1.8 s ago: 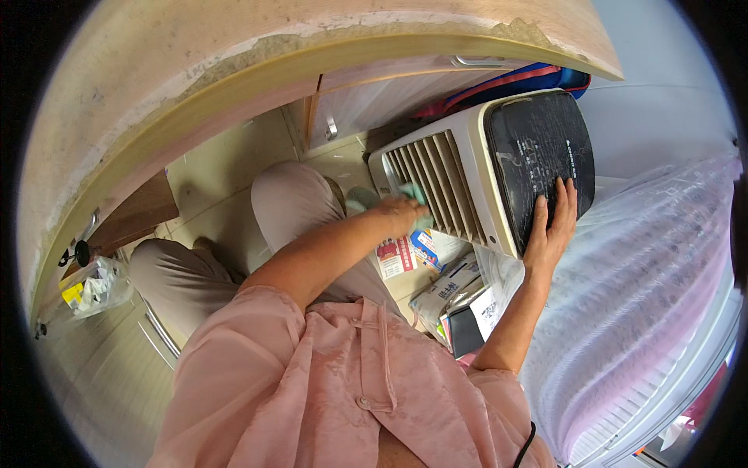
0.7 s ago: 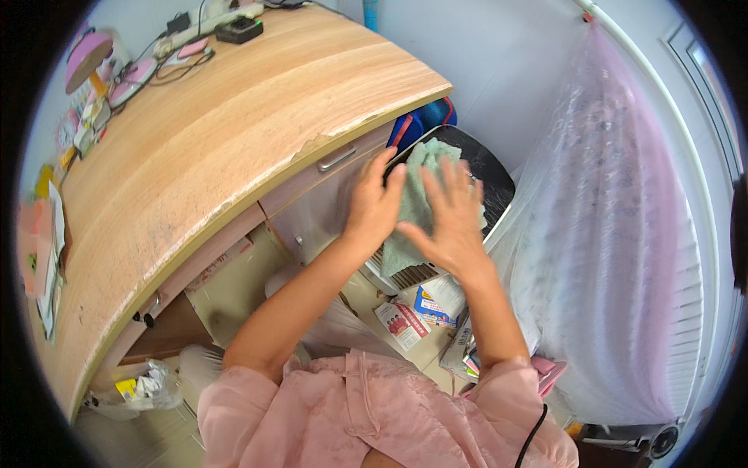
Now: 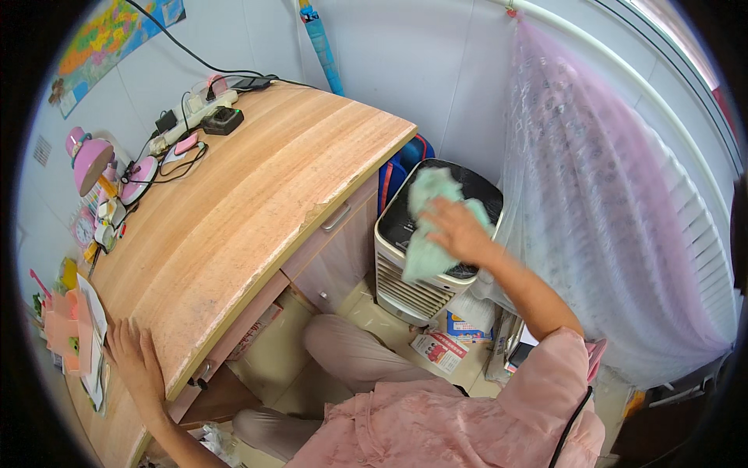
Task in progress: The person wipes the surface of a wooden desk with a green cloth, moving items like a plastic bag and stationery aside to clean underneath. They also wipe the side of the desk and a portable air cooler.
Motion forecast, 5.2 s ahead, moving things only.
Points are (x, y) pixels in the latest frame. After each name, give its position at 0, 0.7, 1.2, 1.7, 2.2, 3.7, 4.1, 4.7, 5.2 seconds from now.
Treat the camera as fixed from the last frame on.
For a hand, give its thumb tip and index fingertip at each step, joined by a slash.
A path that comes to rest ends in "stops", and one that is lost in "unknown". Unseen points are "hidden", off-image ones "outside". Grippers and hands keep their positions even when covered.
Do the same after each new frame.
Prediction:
green cloth: (435, 222) (473, 197) (391, 146) (384, 119) (384, 109) (152, 247) (133, 267) (171, 310) (311, 153)
left hand: (136, 336)/(121, 321) (148, 352)/(136, 340) (152, 351)/(142, 343) (155, 349)/(143, 340) (157, 348)/(145, 341) (161, 350)/(145, 343) (155, 349)/(126, 339) (148, 346)/(122, 336) (147, 344)/(126, 334)
right hand: (430, 237)/(425, 215) (470, 213)/(466, 192) (413, 138)/(419, 121) (348, 123)/(354, 109) (358, 118)/(354, 109) (176, 257)/(152, 254) (150, 300)/(130, 289) (212, 340)/(174, 328) (305, 186)/(299, 159)

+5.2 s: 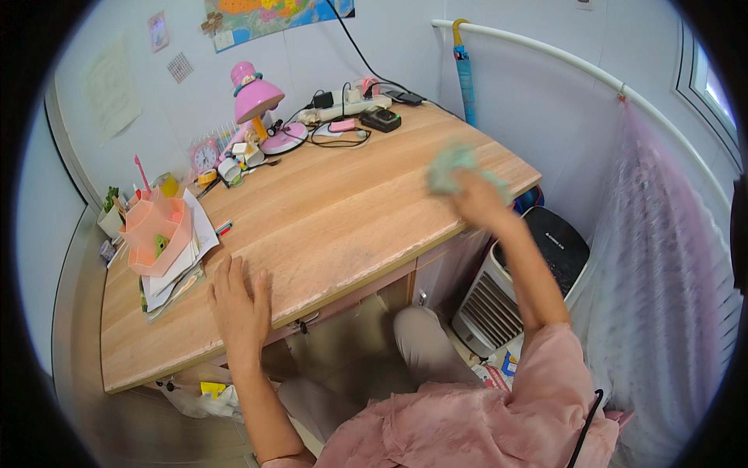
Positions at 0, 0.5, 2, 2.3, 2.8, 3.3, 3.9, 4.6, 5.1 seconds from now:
green cloth: (460, 172) (515, 155) (242, 195) (298, 236) (125, 340) (134, 288) (189, 283) (111, 348) (107, 322)
pink pen holder: (157, 234) (157, 234) (157, 234) (157, 234) (157, 234) (162, 229) (186, 200) stops
stack of papers and booklets: (178, 264) (178, 264) (178, 264) (178, 264) (178, 264) (188, 257) (212, 232) stops
left hand: (261, 275)/(236, 260) (263, 278)/(239, 265) (273, 194)/(261, 188) (323, 271)/(319, 245) (136, 340)/(133, 346) (150, 269)/(145, 283) (206, 302)/(195, 292) (119, 346)/(124, 354) (116, 315)/(109, 315)
right hand: (450, 195)/(448, 174) (498, 160)/(501, 147) (395, 214)/(398, 199) (402, 214)/(404, 198) (402, 215)/(404, 197) (400, 216)/(402, 198) (408, 214)/(409, 197) stops

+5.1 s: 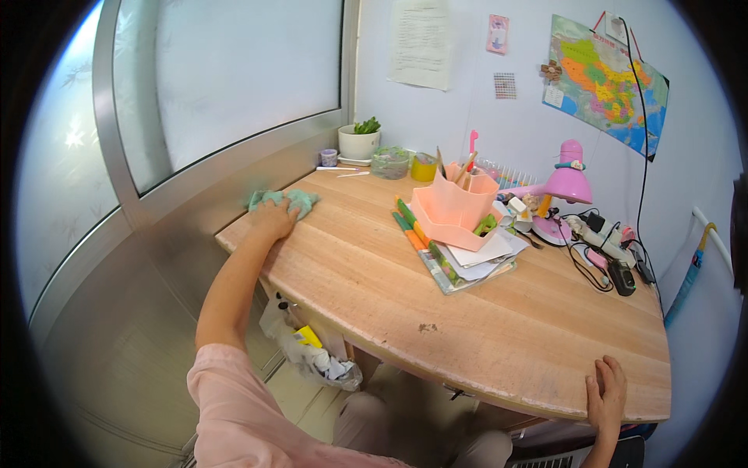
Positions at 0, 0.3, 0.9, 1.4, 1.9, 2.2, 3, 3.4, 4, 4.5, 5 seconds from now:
green cloth: (282, 202) (377, 189) (314, 197) (249, 219) (457, 340) (468, 338) (562, 343) (546, 310) (624, 362) (668, 389) (668, 373)
left hand: (298, 208)/(289, 199) (391, 200)/(388, 192) (327, 205)/(319, 196) (260, 232)/(257, 225) (446, 372)/(453, 347) (459, 360)/(462, 339) (443, 314)/(441, 308) (455, 320)/(452, 310) (449, 315)/(447, 308) (458, 323)/(452, 313) (453, 326)/(447, 312)
right hand: (593, 381)/(601, 367) (592, 384)/(602, 368) (592, 381)/(601, 365) (593, 376)/(601, 362) (593, 377)/(602, 364) (592, 374)/(601, 363) (532, 366)/(542, 336) (505, 321)/(517, 297) (601, 367)/(611, 351) (656, 380)/(662, 377) (656, 363)/(664, 359)

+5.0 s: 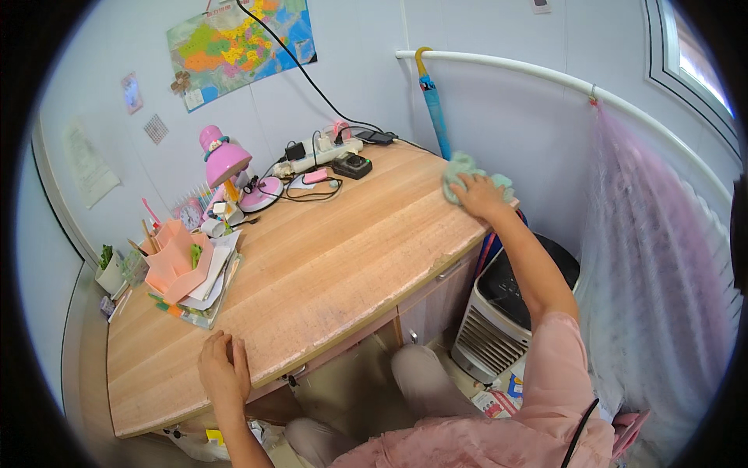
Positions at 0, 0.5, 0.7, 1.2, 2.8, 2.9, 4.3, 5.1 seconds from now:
green cloth: (473, 180) (377, 253) (493, 199) (359, 290) (433, 308) (447, 299) (444, 310) (363, 340)
right hand: (449, 187)/(459, 176) (390, 282)/(377, 261) (478, 212)/(485, 199) (358, 338)/(359, 312) (422, 313)/(435, 301) (433, 305)/(446, 294) (434, 321)/(445, 312) (349, 356)/(344, 344)

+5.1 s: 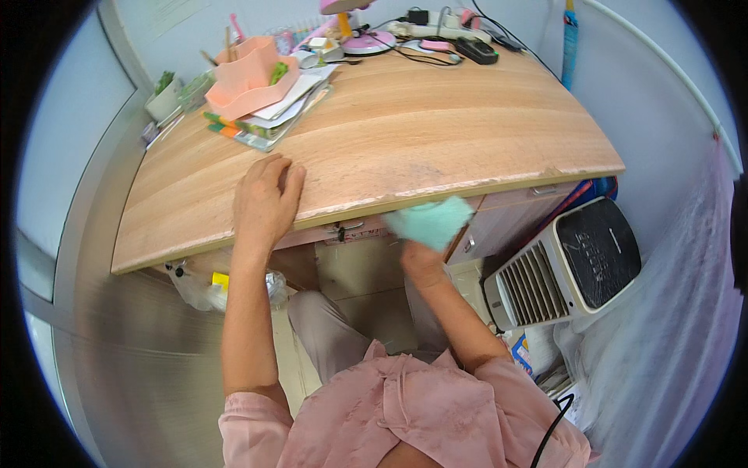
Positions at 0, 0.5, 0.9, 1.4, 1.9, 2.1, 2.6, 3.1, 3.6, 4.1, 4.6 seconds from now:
green cloth: (429, 222) (343, 238) (263, 255) (202, 293) (213, 197) (222, 191) (176, 204) (140, 228) (171, 271) (175, 276) (218, 260)
left hand: (297, 170)/(284, 163) (250, 246)/(250, 233) (224, 296)/(207, 283) (218, 332)/(196, 320) (255, 189)/(229, 167) (280, 180)/(259, 158) (214, 199)/(200, 182) (160, 219)/(153, 214) (167, 264)/(162, 268) (172, 274)/(165, 270) (214, 249)/(197, 254)
right hand: (407, 233)/(408, 219) (347, 280)/(329, 273) (302, 267)/(285, 258) (216, 276)/(201, 262) (311, 150)/(311, 125) (399, 154)/(398, 133) (407, 158)/(408, 144) (407, 154)/(410, 143) stops

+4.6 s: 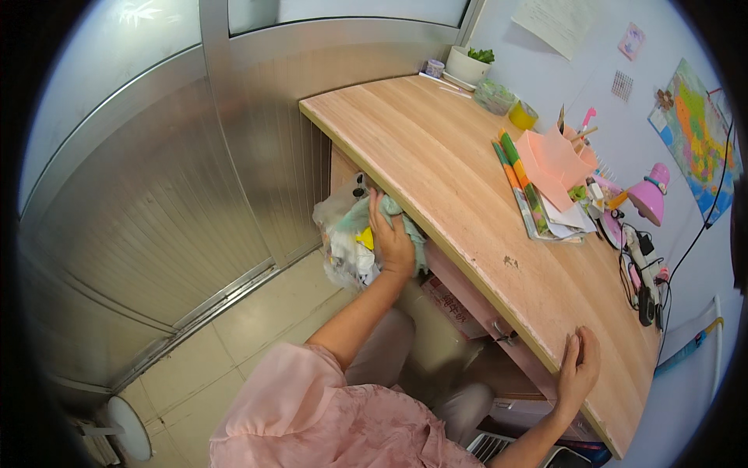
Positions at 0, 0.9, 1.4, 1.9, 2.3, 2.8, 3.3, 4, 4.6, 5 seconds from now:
green cloth: (392, 225) (416, 260) (409, 254) (373, 235) (325, 258) (269, 220) (346, 215) (357, 255) hidden hidden
clear plastic bag of trash: (349, 242) (349, 242) (349, 242) (349, 242) (349, 242) (352, 232) (309, 255) (261, 212) (256, 187) (397, 135)
left hand: (401, 216)/(382, 198) (450, 263)/(427, 238) (435, 253)/(411, 232) (379, 224)/(368, 217) (299, 243)/(307, 235) (247, 215)/(251, 201) (351, 225)/(347, 212) (351, 248)/(344, 243) (350, 266)/(350, 264) (340, 246)/(344, 243)
right hand: (577, 339)/(583, 332) (577, 339)/(581, 333) (576, 340)/(579, 333) (576, 339)/(580, 331) (555, 355)/(562, 339) (337, 248)/(341, 239) (394, 270)/(388, 273) (403, 296)/(400, 296) (377, 265)/(373, 259) outside

